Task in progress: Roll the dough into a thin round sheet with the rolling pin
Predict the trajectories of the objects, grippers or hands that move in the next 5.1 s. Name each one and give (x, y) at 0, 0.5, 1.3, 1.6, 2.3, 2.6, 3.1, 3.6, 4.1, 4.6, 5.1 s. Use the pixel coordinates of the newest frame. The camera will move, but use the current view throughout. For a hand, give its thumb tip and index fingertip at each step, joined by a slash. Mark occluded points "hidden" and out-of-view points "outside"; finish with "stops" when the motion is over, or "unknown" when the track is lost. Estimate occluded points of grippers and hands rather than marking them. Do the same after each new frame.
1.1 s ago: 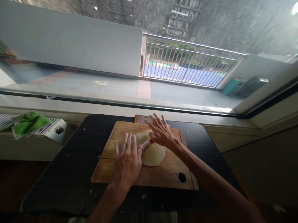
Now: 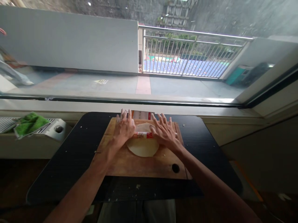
wooden rolling pin with red and white label: (143, 135) (144, 132) (147, 131) (147, 128) (150, 125) (146, 132) (147, 125) (148, 123) (149, 128) (150, 124) (154, 111)
left hand: (131, 120)/(129, 110) (130, 116)/(132, 111) (134, 122)/(132, 114) (134, 114)/(134, 110) (139, 108)/(140, 103) (133, 122)/(132, 112) (135, 115)/(134, 107) (137, 111)/(136, 106) (136, 118)/(134, 109) (136, 108)/(137, 105) (140, 119)/(140, 122)
right hand: (151, 126)/(152, 114) (152, 122)/(155, 111) (151, 127)/(150, 116) (151, 120)/(151, 109) (149, 117)/(152, 108) (145, 129)/(146, 117) (150, 114)/(152, 106) (151, 112)/(153, 105) (159, 125)/(161, 117) (159, 131)/(159, 130) (158, 125)/(161, 125)

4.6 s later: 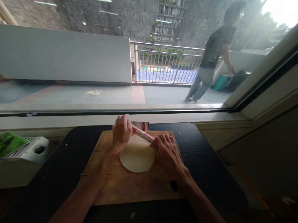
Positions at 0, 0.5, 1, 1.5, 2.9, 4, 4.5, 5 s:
wooden rolling pin with red and white label: (144, 135) (147, 121) (150, 123) (150, 121) (137, 125) (144, 120) (141, 121) (140, 123)
left hand: (128, 119)/(129, 115) (134, 130)/(134, 133) (138, 133)/(136, 135) (140, 135)/(144, 134) (141, 133)/(142, 133) (137, 130)/(138, 131) (137, 134)/(141, 136) (138, 131)/(139, 133)
right hand: (154, 142)/(154, 141) (152, 135)/(155, 135) (151, 138)/(154, 135) (148, 137)/(151, 134) (143, 137)/(143, 131) (146, 129)/(147, 128) (146, 134)/(145, 129) (143, 134)/(143, 131)

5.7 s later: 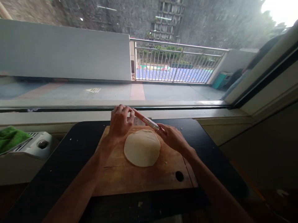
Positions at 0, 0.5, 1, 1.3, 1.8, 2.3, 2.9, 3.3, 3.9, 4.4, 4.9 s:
wooden rolling pin with red and white label: (149, 122) (147, 138) (150, 141) (148, 142) (148, 145) (135, 136) (137, 138) (144, 144) (148, 143) (146, 137) (148, 147)
left hand: (132, 112)/(133, 114) (141, 120)/(145, 117) (158, 117)/(163, 115) (166, 119)/(170, 114) (153, 141)/(144, 129) (130, 140)/(126, 141) (134, 143)/(132, 132) (138, 146)/(132, 135) (138, 134)/(132, 125) (135, 133)/(127, 126) (136, 141)/(128, 131)
right hand: (155, 129)/(153, 127) (155, 147)/(153, 140) (158, 149)/(153, 146) (157, 153)/(149, 142) (148, 121)/(143, 116) (135, 117)/(131, 114) (143, 128)/(139, 118) (152, 140)/(153, 128) (158, 150)/(158, 136) (157, 130)/(156, 123) (158, 149)/(160, 133)

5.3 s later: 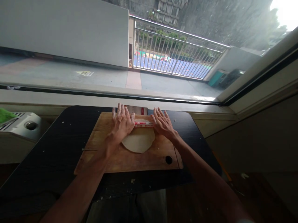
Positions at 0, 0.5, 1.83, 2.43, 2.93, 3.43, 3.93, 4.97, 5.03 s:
left hand: (132, 113)/(126, 105) (129, 118)/(124, 109) (128, 114)/(127, 111) (129, 114)/(127, 113) (129, 114)/(128, 114) (129, 115)/(128, 115) (129, 115)/(129, 116) (129, 118)/(130, 113) (130, 119)/(130, 113)
right hand: (152, 116)/(153, 109) (153, 122)/(155, 112) (160, 131)/(157, 135) (157, 135)/(153, 138) (157, 133)/(155, 138) (157, 131)/(154, 137) (159, 129)/(153, 131) (155, 117)/(154, 108) (152, 119)/(153, 110)

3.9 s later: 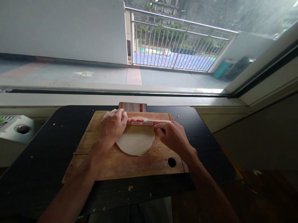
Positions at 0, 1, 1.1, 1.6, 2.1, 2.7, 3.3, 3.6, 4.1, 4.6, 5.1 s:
wooden rolling pin with red and white label: (141, 122) (141, 127) (141, 128) (138, 142) (140, 158) (140, 154) (141, 129) (140, 126) (141, 139) (140, 133) (139, 129)
left hand: (125, 113)/(126, 115) (126, 116)/(127, 111) (126, 118)/(127, 111) (122, 140)/(123, 128) (121, 156)/(121, 138) (124, 139)/(120, 123) (119, 113)/(114, 102) (124, 110)/(122, 101) (125, 130)/(127, 121) (125, 119)/(122, 109) (125, 115)/(123, 106)
right hand: (159, 128)/(153, 130) (154, 114)/(154, 104) (152, 117)/(152, 106) (154, 137)/(151, 119) (153, 161)/(158, 136) (155, 139)/(160, 122) (155, 106)/(157, 99) (156, 102)/(155, 100) (151, 129)/(153, 115) (148, 121)/(151, 109) (149, 122)/(149, 108)

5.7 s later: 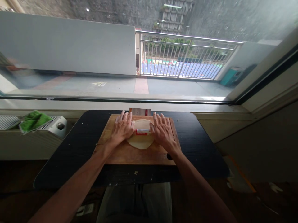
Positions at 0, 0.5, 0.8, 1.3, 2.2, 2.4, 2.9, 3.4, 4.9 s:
wooden rolling pin with red and white label: (145, 132) (144, 130) (143, 137) (144, 131) (146, 139) (146, 134) (146, 133) (148, 145) (146, 136)
right hand: (152, 124)/(154, 113) (152, 122)/(154, 111) (152, 132)/(155, 123) (150, 119)/(152, 112) (152, 137)/(152, 126) (151, 127)/(152, 119) (151, 125)/(151, 118) (150, 143)/(147, 136) (145, 123)/(146, 116)

